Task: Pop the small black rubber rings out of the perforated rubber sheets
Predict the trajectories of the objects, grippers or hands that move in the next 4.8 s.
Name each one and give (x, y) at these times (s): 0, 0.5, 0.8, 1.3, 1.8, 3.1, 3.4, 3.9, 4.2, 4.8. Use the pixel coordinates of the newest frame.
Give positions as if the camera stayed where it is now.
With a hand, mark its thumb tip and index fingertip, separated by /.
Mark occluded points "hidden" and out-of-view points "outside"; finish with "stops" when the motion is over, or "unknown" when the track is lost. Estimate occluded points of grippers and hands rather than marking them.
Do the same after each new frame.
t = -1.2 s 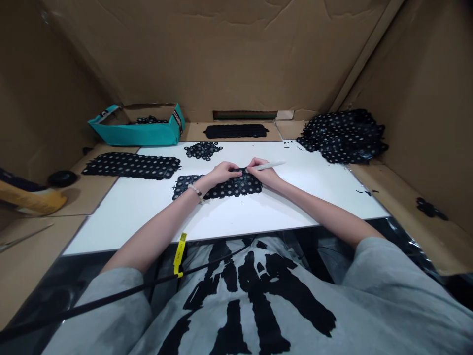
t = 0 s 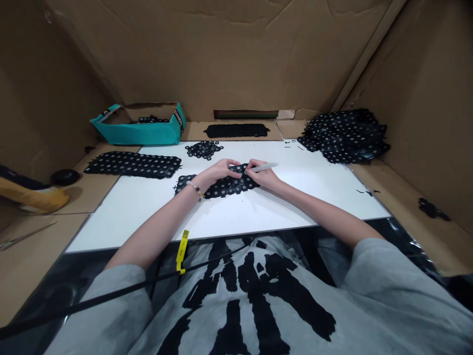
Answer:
black perforated rubber sheet: (218, 185) (219, 186) (220, 185) (226, 186) (226, 186) (227, 186) (228, 186) (232, 184) stops

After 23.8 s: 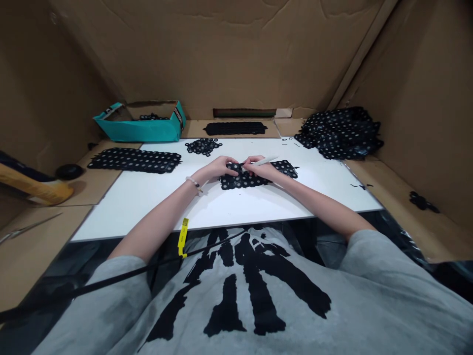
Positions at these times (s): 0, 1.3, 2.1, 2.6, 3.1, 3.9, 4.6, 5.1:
white pen-like poking tool: (262, 161) (260, 164) (261, 160) (250, 158) (248, 162) (255, 159) stops
left hand: (240, 176)/(239, 167) (239, 176)/(240, 170) (235, 174)/(231, 170) (231, 169)/(228, 169) (233, 170)/(230, 171) (232, 175)/(224, 174) (231, 174)/(222, 172) (232, 175)/(220, 171)
right hand: (244, 166)/(246, 170) (243, 168)/(245, 171) (243, 167)/(246, 170) (234, 162)/(238, 164) (235, 162)/(238, 166) stops

